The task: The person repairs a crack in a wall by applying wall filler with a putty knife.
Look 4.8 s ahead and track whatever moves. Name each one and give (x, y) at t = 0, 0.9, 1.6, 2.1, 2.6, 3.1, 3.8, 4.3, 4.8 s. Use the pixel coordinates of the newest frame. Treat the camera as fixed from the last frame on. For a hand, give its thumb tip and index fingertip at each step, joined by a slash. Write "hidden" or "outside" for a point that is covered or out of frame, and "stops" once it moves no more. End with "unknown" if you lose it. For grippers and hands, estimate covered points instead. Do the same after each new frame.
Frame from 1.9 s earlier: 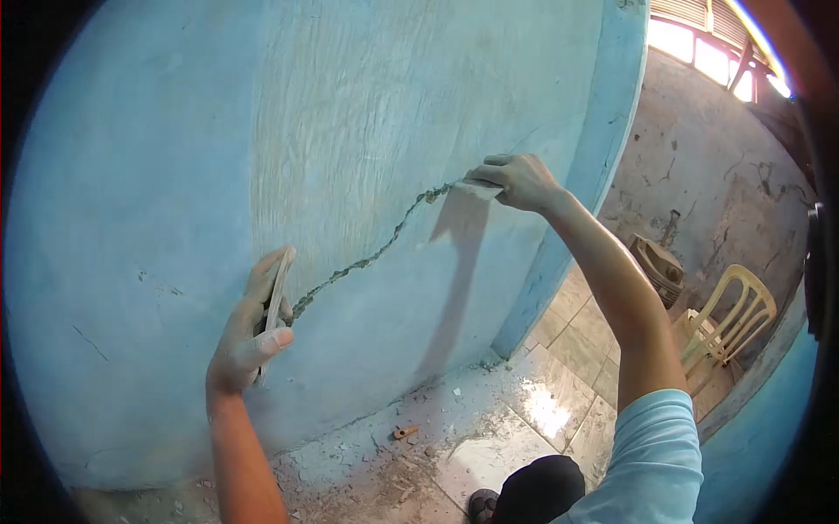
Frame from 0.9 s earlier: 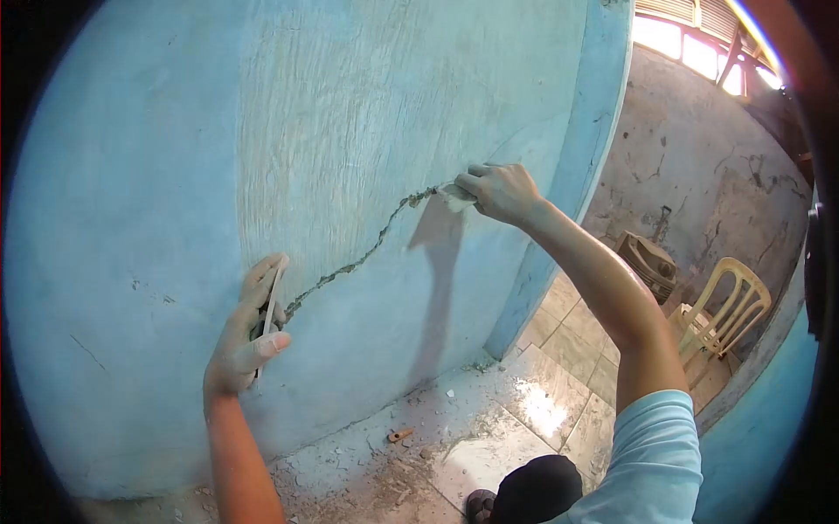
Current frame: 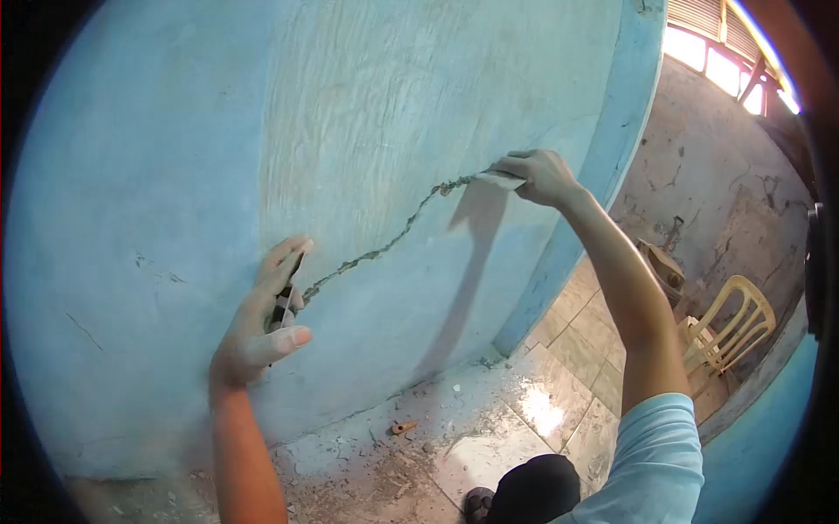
flat putty knife: (498, 179) (493, 180) (496, 182) (491, 185) (474, 191) (513, 174) (501, 179) (479, 190) (498, 182)
oval metal trowel with wooden handle: (286, 295) (291, 300) (295, 294) (292, 298) (294, 295) (294, 297) (296, 297) (303, 297) (303, 303)
left hand: (306, 341)/(307, 249) (312, 340)/(309, 247) (313, 342)/(309, 248) (313, 343)/(309, 248) (315, 344)/(307, 246) (319, 341)/(308, 248) (315, 344)/(311, 248) (327, 341)/(312, 248) (335, 345)/(314, 254)
right hand: (509, 177)/(495, 168) (507, 181)/(505, 177) (509, 181)/(510, 178) (503, 184)/(505, 180) (500, 187)/(501, 183) (523, 176)/(527, 176) (506, 182)/(508, 178) (503, 183)/(505, 182) (508, 178)/(517, 173)

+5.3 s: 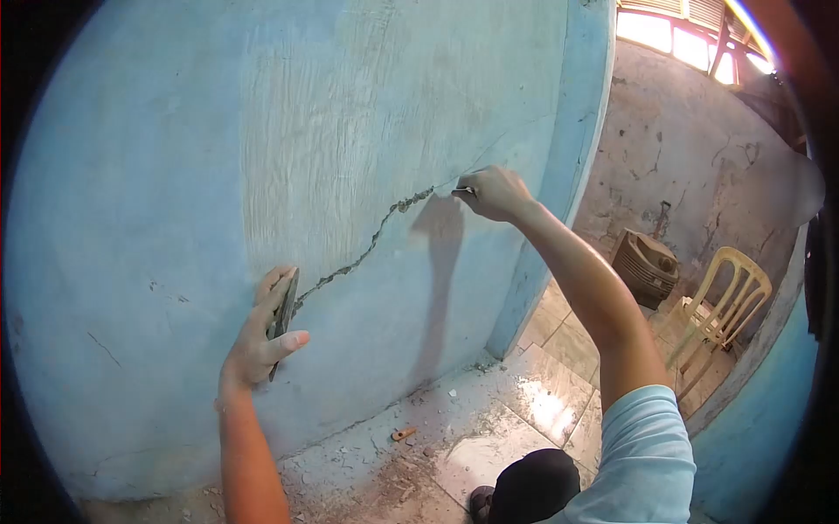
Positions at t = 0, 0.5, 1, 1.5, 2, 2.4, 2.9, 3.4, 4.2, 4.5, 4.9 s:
flat putty knife: (461, 191) (441, 201) (450, 180) (445, 182) (454, 169) (450, 172) (445, 176) (454, 190) (454, 188) (452, 187) (369, 294)
oval metal trowel with wooden handle: (283, 312) (287, 310) (295, 302) (292, 305) (293, 307) (296, 303) (296, 306) (299, 307) (303, 306) (302, 308) (199, 322)
left hand: (305, 343)/(292, 274) (309, 343)/(294, 274) (319, 341)/(301, 268) (314, 340)/(298, 265) (318, 342)/(299, 273) (319, 339)/(302, 267) (319, 346)/(303, 270) (327, 345)/(304, 274) (327, 346)/(308, 269) (328, 344)/(306, 272) (161, 309)/(204, 249)
right hand: (460, 193)/(465, 193) (459, 197)/(462, 198) (448, 191)/(460, 192) (456, 187)/(460, 192) (452, 184)/(459, 187) (451, 184)/(458, 193) (446, 181)/(453, 177) (459, 193)/(464, 186) (455, 191)/(468, 193) (454, 189)/(466, 187) (367, 305)/(364, 300)

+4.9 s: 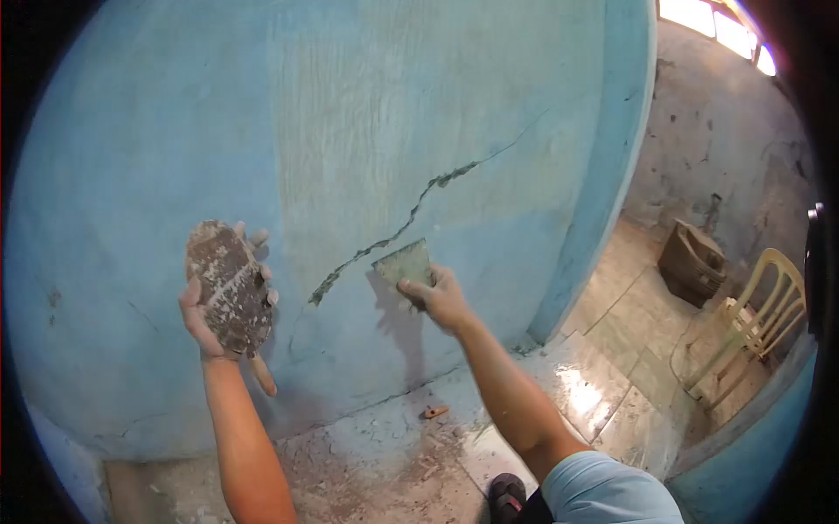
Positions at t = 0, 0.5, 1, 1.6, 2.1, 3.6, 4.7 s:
flat putty knife: (405, 269) (390, 292) (384, 259) (353, 275) hidden (302, 277) (320, 357)
oval metal trowel with wooden handle: (231, 290) (334, 352) (285, 330) (332, 335) (287, 281) (378, 285) (328, 285)
left hand: (194, 277)/(239, 223) (300, 319)/(323, 327) (249, 285)/(274, 290) (301, 288)/(326, 298) (241, 248)/(263, 243) (318, 275)/(312, 248) (315, 271)/(315, 272)
right hand: (402, 279)/(400, 274) (389, 294)/(390, 286) (383, 256)/(388, 253) (359, 286)/(367, 283) (343, 371)/(359, 324) (361, 352)/(358, 340) (349, 353)/(346, 331)

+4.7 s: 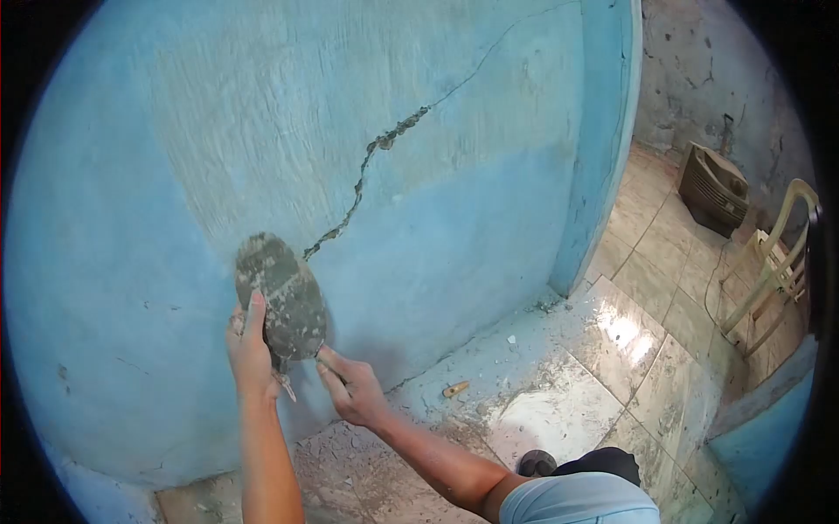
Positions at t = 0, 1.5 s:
flat putty knife: (285, 383) (256, 389)
oval metal trowel with wooden handle: (282, 299) (266, 291)
left hand: (254, 293)/(265, 288) (229, 284)/(245, 289)
right hand: (324, 367)/(317, 343) (304, 357)/(299, 346)

